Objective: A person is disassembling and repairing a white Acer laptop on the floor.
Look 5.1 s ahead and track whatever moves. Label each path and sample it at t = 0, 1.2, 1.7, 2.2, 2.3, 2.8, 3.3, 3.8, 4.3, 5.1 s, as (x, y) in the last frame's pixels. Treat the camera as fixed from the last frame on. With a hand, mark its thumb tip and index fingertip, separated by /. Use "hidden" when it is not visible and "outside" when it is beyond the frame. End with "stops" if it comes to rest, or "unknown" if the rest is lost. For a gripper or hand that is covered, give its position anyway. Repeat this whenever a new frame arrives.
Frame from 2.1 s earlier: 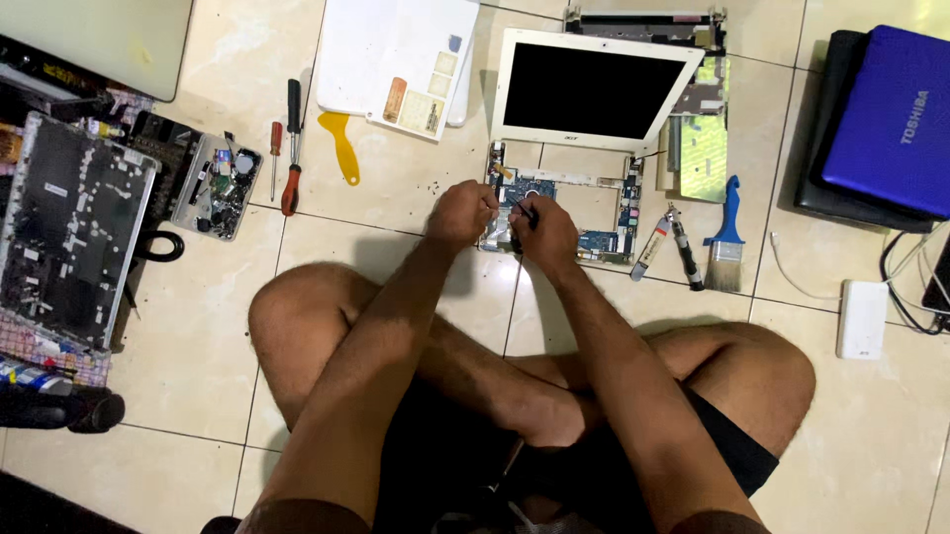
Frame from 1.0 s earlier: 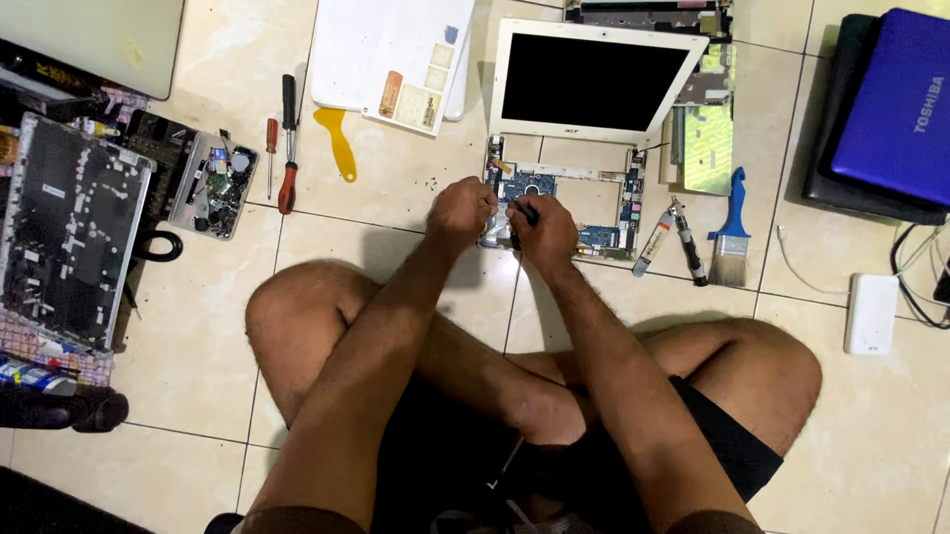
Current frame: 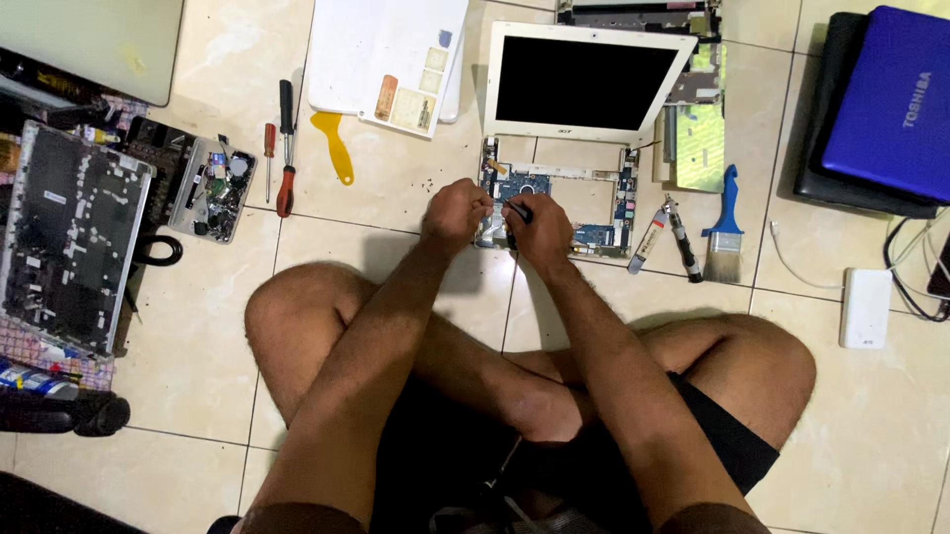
black tweezers: (520, 211) (521, 226) (525, 228) (532, 223) (546, 216) (655, 196) (647, 214) stops
black and silver precision screwdriver: (683, 240) (683, 240) (683, 240) (683, 240) (683, 240) (680, 227) (677, 215) (691, 217) (692, 209) (514, 241)
left hand: (489, 211)/(492, 208) (485, 212)/(487, 207) (485, 213)/(488, 210) (480, 224)/(494, 225) (478, 226)/(490, 226) (479, 218)/(488, 213) (475, 214)/(484, 213) (475, 216)/(484, 216) (476, 217)/(484, 215) (472, 235)/(476, 224)
right hand: (504, 210)/(508, 201) (509, 225)/(508, 226) (505, 232)/(506, 227) (516, 233)/(521, 213) (534, 219)/(535, 201) (650, 202)/(656, 188) (667, 221)/(678, 209) (675, 209)/(684, 212) (691, 205)/(695, 208) (525, 246)/(504, 232)

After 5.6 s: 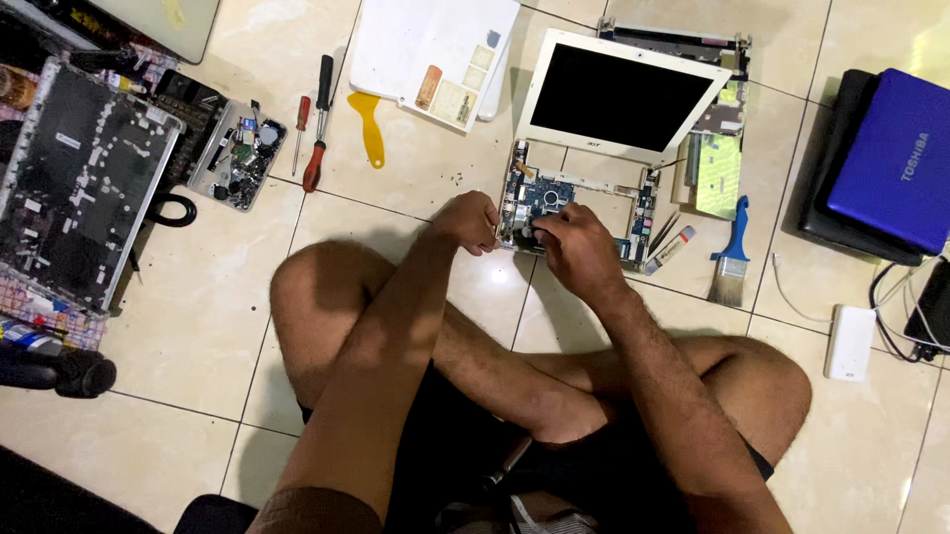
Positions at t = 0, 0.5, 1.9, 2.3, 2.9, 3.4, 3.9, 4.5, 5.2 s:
black and silver precision screwdriver: (537, 227) (534, 226) (512, 229) (509, 227) (582, 223) (596, 220) stops
small silver metal bracket: (522, 227) (522, 227) (522, 227) (522, 227) (522, 227) (522, 227) (522, 227) (519, 219) (496, 193)
left hand: (497, 249)/(497, 230) (494, 248)/(495, 230) (491, 242)/(497, 229) (493, 242)/(497, 226) (504, 225)/(503, 221) (461, 186)/(457, 189) (451, 198)/(434, 200) (516, 225)/(519, 197) (496, 196)/(493, 187)
right hand: (539, 235)/(534, 228) (536, 237)/(529, 231) (523, 239)/(503, 222) (512, 231)/(507, 220) (561, 221)/(559, 211) (577, 219)/(577, 209) stops

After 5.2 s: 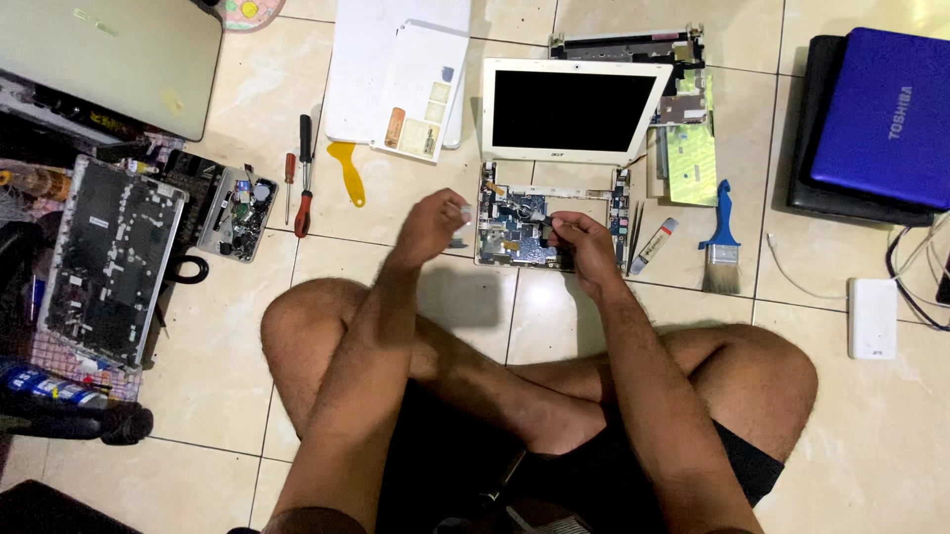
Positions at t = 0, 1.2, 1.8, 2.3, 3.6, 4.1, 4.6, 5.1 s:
black and silver precision screwdriver: (558, 224) (561, 225) (507, 199) (493, 204) (491, 216) (486, 203) (496, 199) (491, 194)
small silver metal bracket: (465, 214) (399, 227) stops
left hand: (468, 217)/(465, 209) (482, 217)/(477, 199) (493, 222)/(487, 207) (491, 225)/(485, 218) (492, 230)/(485, 224) (486, 222)/(483, 217) (481, 217)/(482, 209) (477, 200)/(476, 204)
right hand: (554, 221)/(554, 214) (548, 217)/(549, 212) (504, 208)/(505, 200) (503, 201)/(500, 200) (505, 211)/(493, 205) (509, 206)/(492, 194) (506, 198)/(488, 195) (504, 190)/(485, 190)

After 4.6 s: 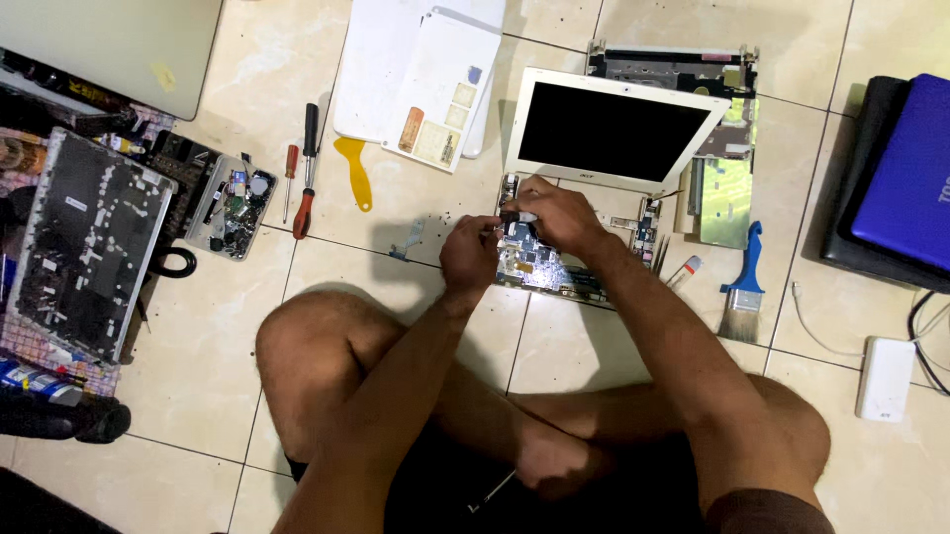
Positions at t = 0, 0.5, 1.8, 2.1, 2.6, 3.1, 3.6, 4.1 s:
black and silver precision screwdriver: (515, 217) (510, 210) (512, 222) (511, 215) (590, 225) (599, 240) (598, 240) (589, 241)
left hand: (496, 233)/(498, 224) (495, 218)/(492, 219) (504, 232)/(501, 239) (501, 230)/(497, 226) (506, 234)/(513, 215) (513, 237)/(519, 219) (514, 238)/(530, 218) (505, 205)/(504, 214)
right hand: (526, 217)/(506, 211) (524, 208)/(504, 205) (523, 219)/(511, 215) (528, 215)/(507, 207) (589, 211)/(571, 215) (586, 226)/(573, 222) (586, 226)/(573, 220) (573, 226)/(565, 220)

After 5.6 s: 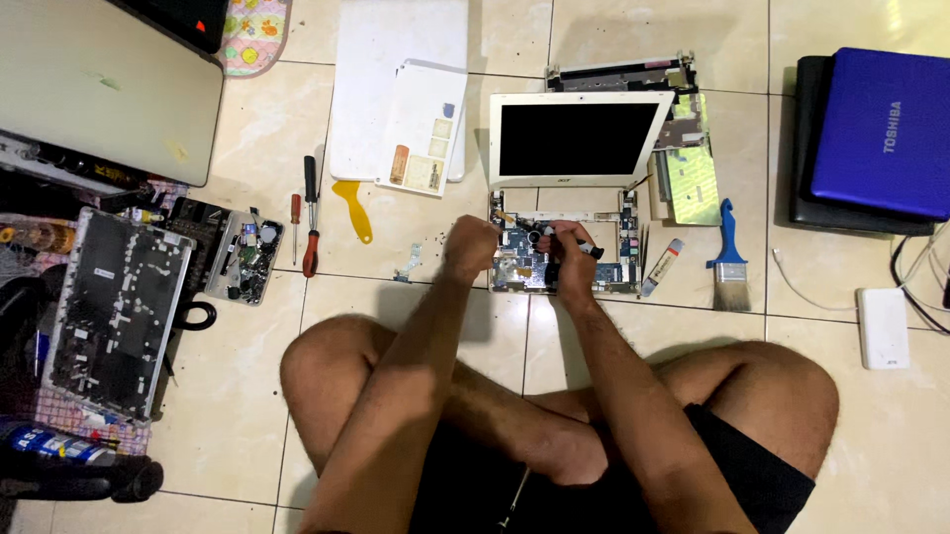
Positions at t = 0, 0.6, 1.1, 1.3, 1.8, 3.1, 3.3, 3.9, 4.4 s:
black tweezers: (644, 249) (644, 249) (644, 249) (644, 249) (644, 249) (644, 237) (638, 239) (516, 241) (503, 231)
black and silver precision screwdriver: (573, 242) (564, 244) (572, 230) (573, 221) (571, 214) (566, 245) stops
left hand: (490, 232)/(497, 234) (500, 251)/(494, 243) (501, 252)/(495, 245) (500, 252)/(496, 243) (499, 219)/(507, 218) (491, 227)/(488, 205) stops
right hand: (558, 228)/(550, 224) (550, 233)/(542, 222) (543, 231)/(541, 227) (548, 224)/(544, 225) (545, 221)/(545, 222) (643, 250)/(658, 237) (637, 248)/(649, 235) (515, 250)/(524, 244) (509, 238)/(514, 245)

